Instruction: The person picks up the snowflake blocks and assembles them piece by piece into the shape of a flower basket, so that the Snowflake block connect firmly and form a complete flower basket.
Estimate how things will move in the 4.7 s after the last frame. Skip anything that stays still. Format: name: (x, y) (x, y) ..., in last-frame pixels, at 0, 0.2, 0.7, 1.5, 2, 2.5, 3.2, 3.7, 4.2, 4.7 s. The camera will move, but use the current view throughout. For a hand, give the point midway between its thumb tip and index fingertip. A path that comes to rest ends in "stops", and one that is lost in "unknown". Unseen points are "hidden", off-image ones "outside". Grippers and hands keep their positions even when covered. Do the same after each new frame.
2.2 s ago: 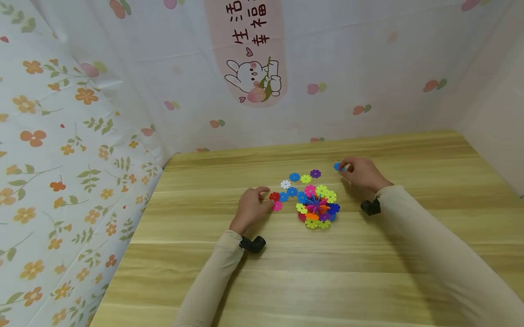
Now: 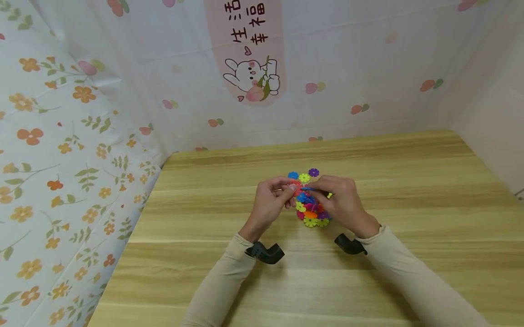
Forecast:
red snowflake block: (295, 188) (294, 191) (278, 190) hidden hidden (252, 182) (254, 181) (251, 180) (253, 183) (257, 183)
blue snowflake block: (305, 189) (304, 192) (290, 192) (280, 192) (257, 173) (262, 180) (264, 180) (261, 179) (263, 181) (267, 183)
blue snowflake block: (281, 196) (281, 196) (281, 196) (281, 196) (281, 196) (281, 196) (279, 195) (276, 197) (264, 220) (265, 220)
left hand: (300, 186) (300, 190) (286, 191) (275, 190) (260, 172) (270, 180) (273, 179) (269, 178) (272, 181) (276, 183)
right hand: (309, 192) (306, 195) (295, 197) (279, 197) (272, 215) (269, 208) (270, 211) (267, 217) (262, 219) (266, 221)

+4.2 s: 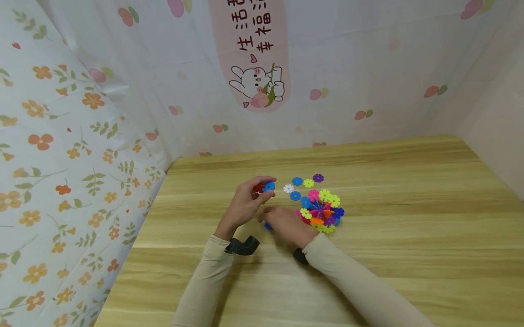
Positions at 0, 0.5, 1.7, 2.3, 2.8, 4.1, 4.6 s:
multicolored snowflake block basket: (322, 212) (322, 212) (322, 212) (322, 212) (322, 212) (318, 207) (336, 195)
red snowflake block: (259, 188) (262, 188) (279, 195) (281, 196) (283, 199) (267, 201) (267, 200)
blue snowflake block: (269, 186) (272, 188) (290, 194) (294, 196) (295, 199) (278, 198) (277, 197)
blue snowflake block: (269, 225) (270, 226) (301, 193) (304, 194) (304, 198) (286, 197) (285, 196)
left hand: (277, 187) (282, 189) (299, 193) (303, 195) (305, 200) (287, 200) (286, 198)
right hand: (267, 224) (271, 226) (306, 192) (306, 193) (308, 199) (315, 205) (328, 189)

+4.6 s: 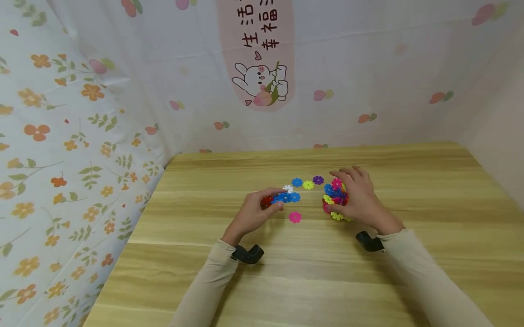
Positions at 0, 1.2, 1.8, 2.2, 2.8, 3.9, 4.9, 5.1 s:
red snowflake block: (267, 201) hidden (271, 200) (272, 203) hidden (267, 212) hidden hidden
blue snowflake block: (286, 197) (288, 196) (288, 198) (289, 200) (287, 203) (274, 197) (279, 204) (280, 204)
pink snowflake block: (295, 217) (295, 222) (301, 206) (302, 208) (299, 210) (284, 200) (290, 204) (291, 205)
blue snowflake block: (295, 197) (295, 197) (295, 197) (295, 197) (295, 197) hidden (303, 204) (303, 205)
left hand: (287, 199) (291, 197) (293, 198) (295, 202) (296, 207) (283, 195) (298, 206) (299, 207)
right hand: (329, 192) (298, 220) (304, 204) (305, 205) (302, 208) (297, 200) (308, 206) (309, 207)

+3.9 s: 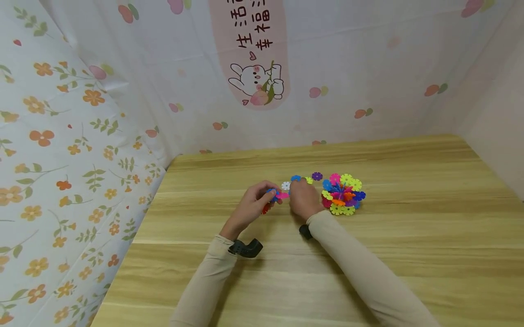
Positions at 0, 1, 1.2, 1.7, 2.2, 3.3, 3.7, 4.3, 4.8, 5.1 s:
blue snowflake block: hidden hidden hidden hidden hidden (260, 202) (261, 203) (262, 206) (269, 213) hidden
blue snowflake block: (272, 193) (277, 200) (278, 200) (283, 198) (286, 200) (263, 195) (264, 197) (265, 200) (271, 208) (271, 209)
pink snowflake block: (282, 196) (288, 200) (289, 201) (295, 198) (297, 200) (272, 192) (274, 196) (275, 197) (279, 203) (278, 204)
blue snowflake block: hidden (301, 200) (301, 201) (307, 199) (307, 200) (281, 189) (283, 192) (286, 195) stops
blue snowflake block: (296, 178) (296, 178) (296, 178) (296, 178) (296, 178) hidden hidden (298, 208) (297, 209) (298, 205)
left hand: (281, 192) (296, 202) (297, 203) (304, 199) (306, 201) (275, 183) (277, 183) (277, 184) (288, 193) (289, 196)
right hand: (296, 197) (305, 201) (306, 203) (312, 201) (309, 201) (293, 198) (299, 199) (294, 201) (298, 212) (301, 206)

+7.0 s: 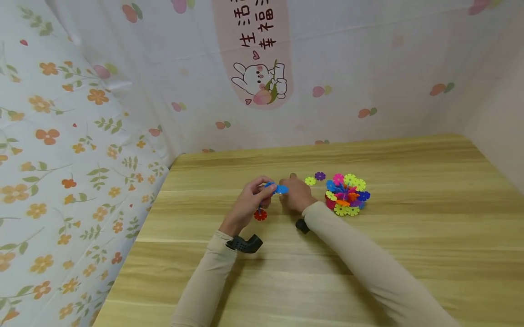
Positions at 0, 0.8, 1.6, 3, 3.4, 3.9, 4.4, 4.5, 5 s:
red snowflake block: (260, 214) (267, 213) (278, 217) (271, 217) (271, 215) (271, 218) (270, 221) (271, 218) (271, 212)
blue snowflake block: (269, 186) (275, 192) (280, 196) (278, 193) (278, 192) (273, 190) hidden hidden hidden
blue snowflake block: (281, 189) (285, 194) (291, 198) (287, 193) (288, 192) (281, 188) stops
white snowflake block: hidden (294, 197) (302, 196) (298, 192) (298, 191) (291, 186) (289, 189) (289, 189) (289, 185)
yellow snowflake block: (310, 181) (310, 181) (310, 181) (310, 181) (306, 186) (300, 193) (294, 199) (293, 200) (301, 196)
left hand: (278, 188) (291, 196) (300, 200) (300, 197) (299, 195) (293, 188) (288, 188) stops
right hand: (283, 193) (294, 198) (303, 198) (313, 178) (307, 184) (300, 185) (297, 194) (296, 195) (303, 192)

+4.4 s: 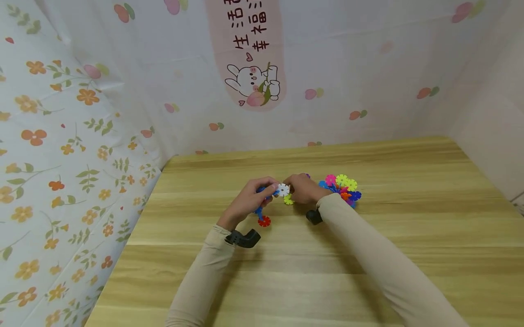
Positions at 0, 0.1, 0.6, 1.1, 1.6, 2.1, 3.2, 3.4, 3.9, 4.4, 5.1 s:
purple snowflake block: (307, 175) (307, 175) (307, 175) (307, 175) (307, 175) (307, 175) (294, 206) (293, 209) (296, 218) (299, 201) (305, 199)
left hand: (282, 188) (282, 188) (282, 185) (286, 188) (284, 189) (285, 189) (283, 186) (278, 185) (282, 190) (291, 193) (293, 194)
right hand: (290, 195) (290, 195) (297, 193) (300, 189) (295, 191) (314, 175) (292, 198) (293, 206) (298, 218) (305, 203) (308, 203)

